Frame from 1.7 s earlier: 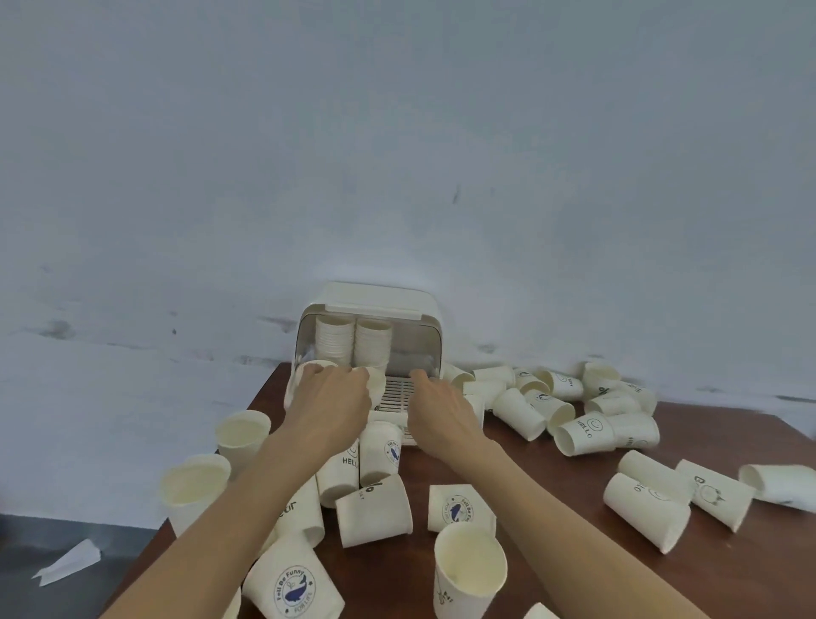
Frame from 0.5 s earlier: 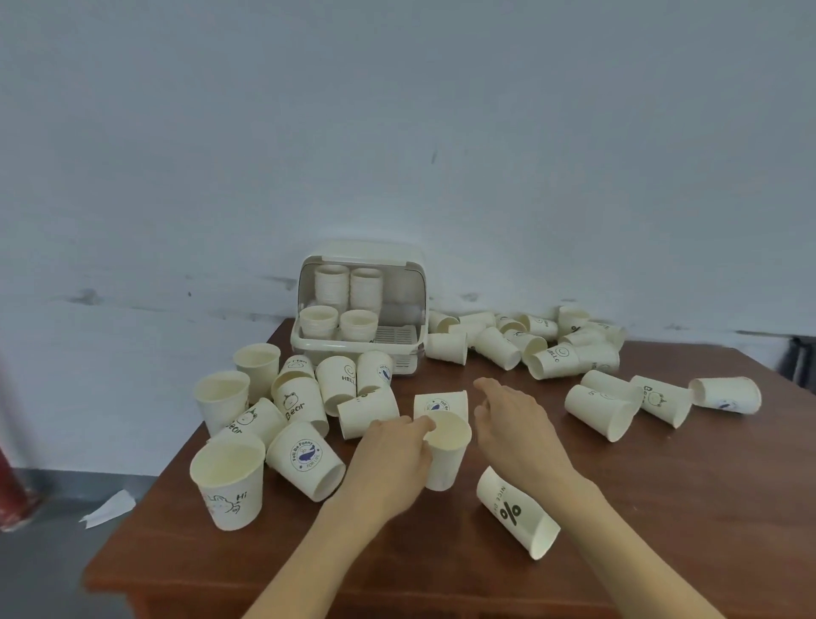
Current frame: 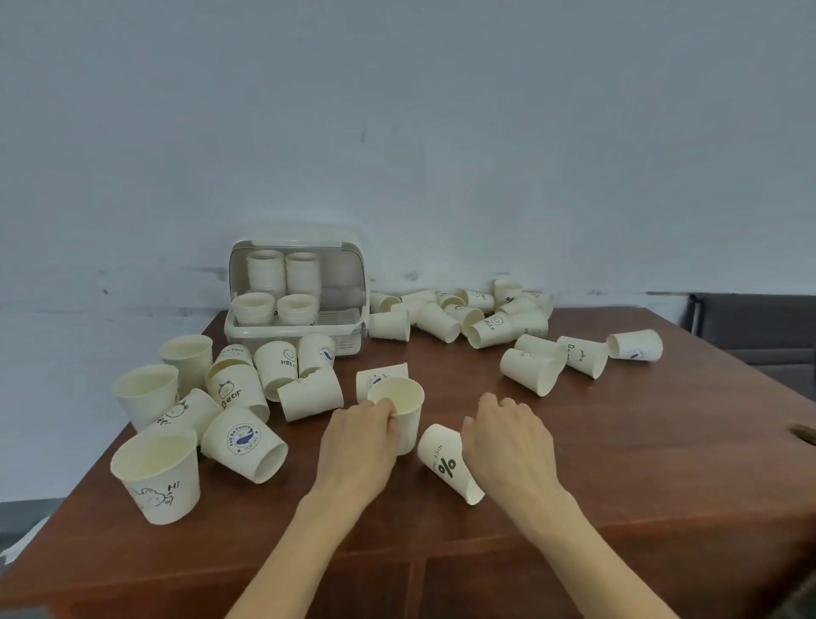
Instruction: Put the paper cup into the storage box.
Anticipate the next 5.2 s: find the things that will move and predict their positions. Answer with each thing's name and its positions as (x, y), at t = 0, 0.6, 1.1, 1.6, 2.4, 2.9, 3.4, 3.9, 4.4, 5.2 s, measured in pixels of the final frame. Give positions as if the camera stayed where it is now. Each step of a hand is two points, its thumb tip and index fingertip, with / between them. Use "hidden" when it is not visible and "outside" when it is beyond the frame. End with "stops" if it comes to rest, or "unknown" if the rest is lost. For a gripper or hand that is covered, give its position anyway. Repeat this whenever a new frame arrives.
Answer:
white paper cup: (399, 413) (389, 411) (326, 372) (281, 322) (242, 276) (254, 290) (256, 304) stops
paper cup with percent sign: (449, 463) (438, 421) (364, 315) (301, 272) (299, 310) (297, 308) stops
left hand: (390, 408)/(391, 418) (377, 410)/(382, 419) (311, 375)/(314, 391) (266, 324)/(271, 336) (224, 273)/(229, 273) (231, 294)/(241, 288) (245, 315)/(248, 309) (285, 285)/(280, 279) (339, 304)/(334, 281) (468, 369)/(467, 359)
right hand: (469, 405)/(479, 410) (448, 428)/(449, 443) (368, 328)/(365, 341) (302, 274)/(306, 275) (309, 313)/(304, 309) (310, 315)/(302, 309) (308, 314)/(303, 299) (314, 319)/(306, 291) (373, 334)/(367, 323) (511, 365)/(510, 357)

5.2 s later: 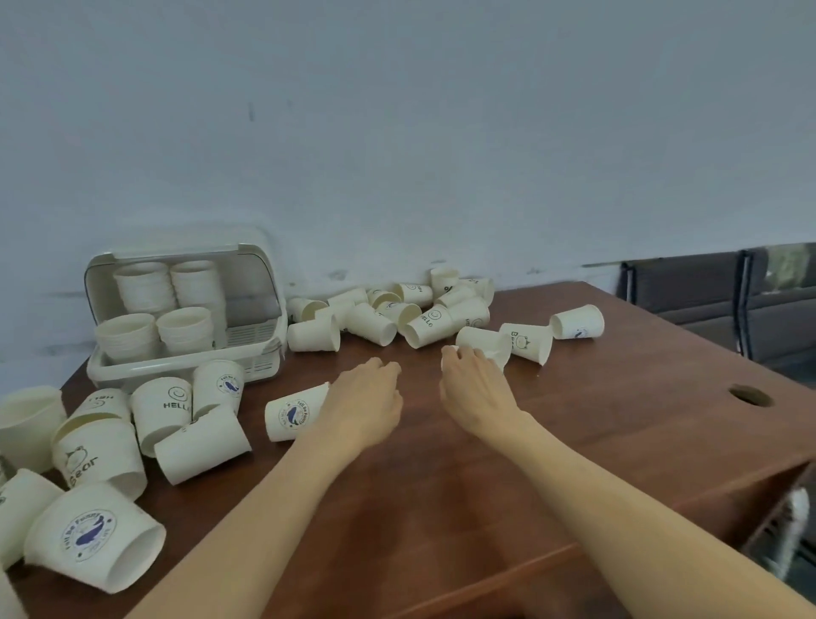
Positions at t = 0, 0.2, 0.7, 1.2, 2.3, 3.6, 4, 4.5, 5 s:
white paper cup with black lettering: (479, 345) (479, 345) (473, 364) (454, 353) (410, 350) (219, 306) (148, 301) (89, 286) (119, 304)
white paper cup with small print: (493, 337) (493, 337) (493, 337) (484, 346) (456, 334) (291, 298) (233, 294) (180, 299) (186, 325)
left hand: (398, 383)/(398, 369) (439, 380)/(442, 371) (474, 390)/(481, 381) (449, 359)/(448, 353) (401, 344)/(394, 353) (191, 296)/(190, 321) (115, 291)/(118, 316) (55, 282)/(63, 308) (84, 298)/(91, 319)
right hand: (449, 369)/(447, 359) (485, 365)/(486, 352) (536, 363)/(533, 352) (508, 368)/(507, 361) (465, 347)/(463, 348) (302, 293)/(298, 300) (238, 279)/(237, 290) (189, 290)/(185, 300) (204, 325)/(190, 330)

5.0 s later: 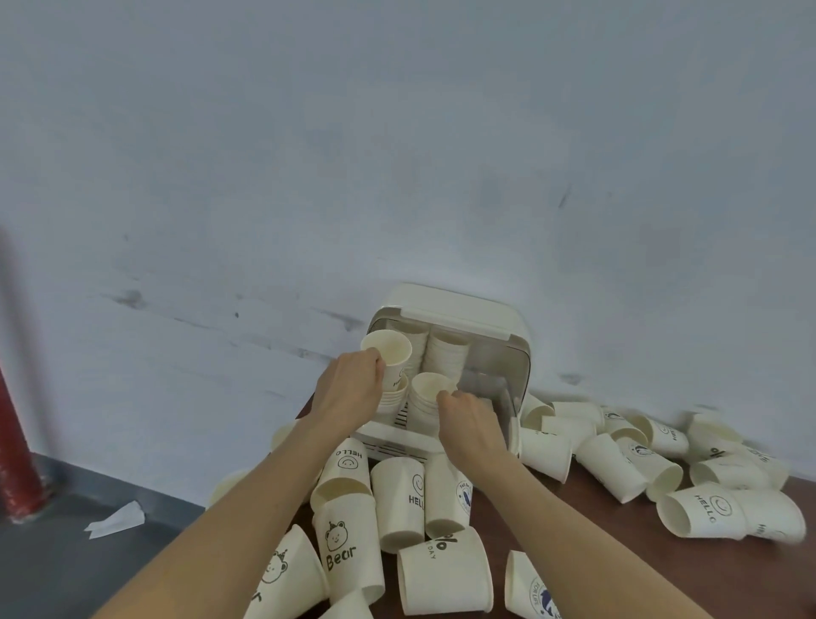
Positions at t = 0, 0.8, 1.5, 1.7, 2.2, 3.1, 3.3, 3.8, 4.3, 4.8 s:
white paper cup with black lettering: (388, 357) (384, 386) (377, 384) stops
paper cup with Bear drawing: outside outside outside outside outside outside outside (802, 559) (794, 576) (748, 536)
paper cup with HELLO smiley: (701, 512) (701, 512) (701, 512) (701, 512) (701, 512) (701, 512) (701, 512) (685, 507) (679, 523) (696, 550)
left hand: (376, 354)/(372, 374) (374, 389)/(374, 399) (493, 422)/(496, 406) (556, 453)/(560, 430) (716, 549)/(719, 525) (792, 597)/(788, 567) (770, 556)/(758, 533) (734, 535)/(732, 509) (724, 539)/(735, 524) (694, 510)/(687, 495)
right hand: (458, 415)/(447, 417) (452, 421)/(442, 405) (563, 463)/(551, 431) (621, 484)/(609, 453) (802, 576)/(783, 543) outside outside outside outside (809, 556)/(791, 548)

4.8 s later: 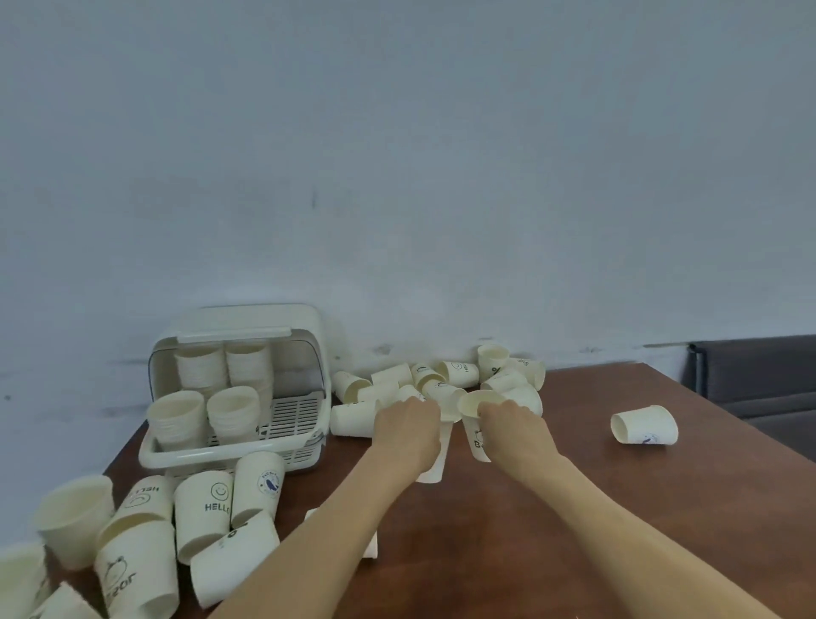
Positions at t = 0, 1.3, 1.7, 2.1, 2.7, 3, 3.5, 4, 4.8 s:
paper cup with Bear drawing: (479, 422) (279, 386) (258, 367) (237, 389) (228, 401) stops
paper cup with HELLO smiley: (435, 447) (168, 384) (181, 413) (186, 412) (181, 409) stops
left hand: (423, 418)/(424, 410) (135, 407)/(143, 395) (139, 435)/(158, 419) (152, 431)/(164, 416) (150, 426)/(159, 406) (165, 425)/(177, 413) (253, 432)/(260, 423) (319, 437)/(325, 426) (392, 448)/(396, 441)
right hand: (493, 420)/(490, 419) (269, 384)/(276, 389) (249, 370)/(257, 378) (239, 388)/(240, 395) (251, 422)/(241, 397) (269, 422)/(258, 411) (352, 436)/(348, 416) (410, 439)/(406, 426) (487, 445)/(484, 437)

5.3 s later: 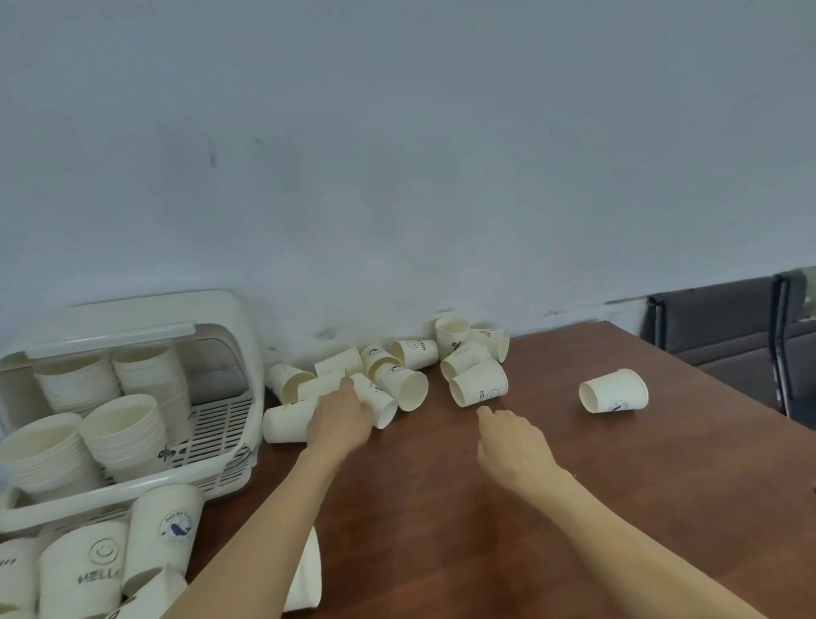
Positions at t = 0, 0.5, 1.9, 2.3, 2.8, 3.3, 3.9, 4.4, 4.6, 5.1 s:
white paper cup with black drawing: (374, 401) (387, 396) (360, 438) (272, 447) (102, 481) outside outside (17, 405) (43, 429) (48, 442)
white printed paper cup: (479, 383) (479, 383) (423, 396) (348, 402) (219, 425) (96, 375) (114, 423) (120, 422) stops
left hand: (358, 401)/(349, 383) (394, 404)/(368, 381) (349, 429)/(350, 441) (254, 449)/(266, 460) (73, 503)/(99, 505) outside outside outside outside/(15, 452) (18, 467)/(14, 426)
right hand: (488, 431)/(485, 425) (494, 410)/(493, 394) (435, 395)/(434, 401) (359, 403)/(363, 416) (222, 437)/(219, 447) (90, 382)/(98, 390) (129, 429)/(124, 442) (128, 437)/(125, 433) (128, 438)/(124, 436) (131, 468)/(110, 408)

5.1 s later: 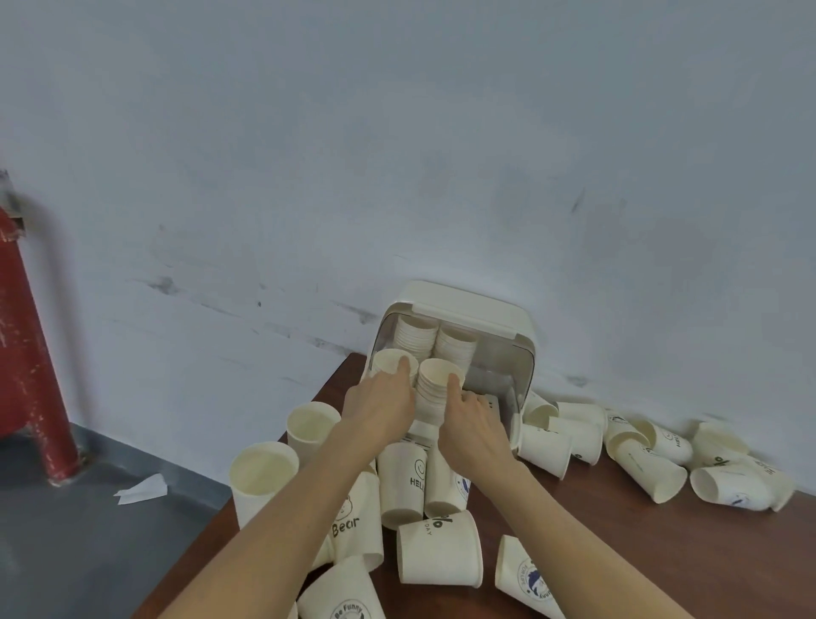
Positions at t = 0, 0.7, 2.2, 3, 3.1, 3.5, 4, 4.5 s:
paper cup with Hi animal drawing: (247, 600) (247, 600) (265, 570) (275, 549) (283, 544) (295, 511) (379, 407) (369, 356)
paper cup with blue whale logo: (340, 595) (340, 595) (340, 595) (320, 607) outside (388, 565) (474, 382) (443, 359)
left hand: (407, 385)/(405, 355) (561, 574)/(549, 536) outside outside outside (273, 583)/(263, 610) (386, 437)/(386, 451) (364, 369)/(361, 387)
right hand: (455, 422)/(454, 371) (628, 610)/(609, 558) outside outside/(323, 595) outside/(323, 602) (395, 584)/(402, 569) (489, 397)/(490, 400) (452, 363)/(452, 370)

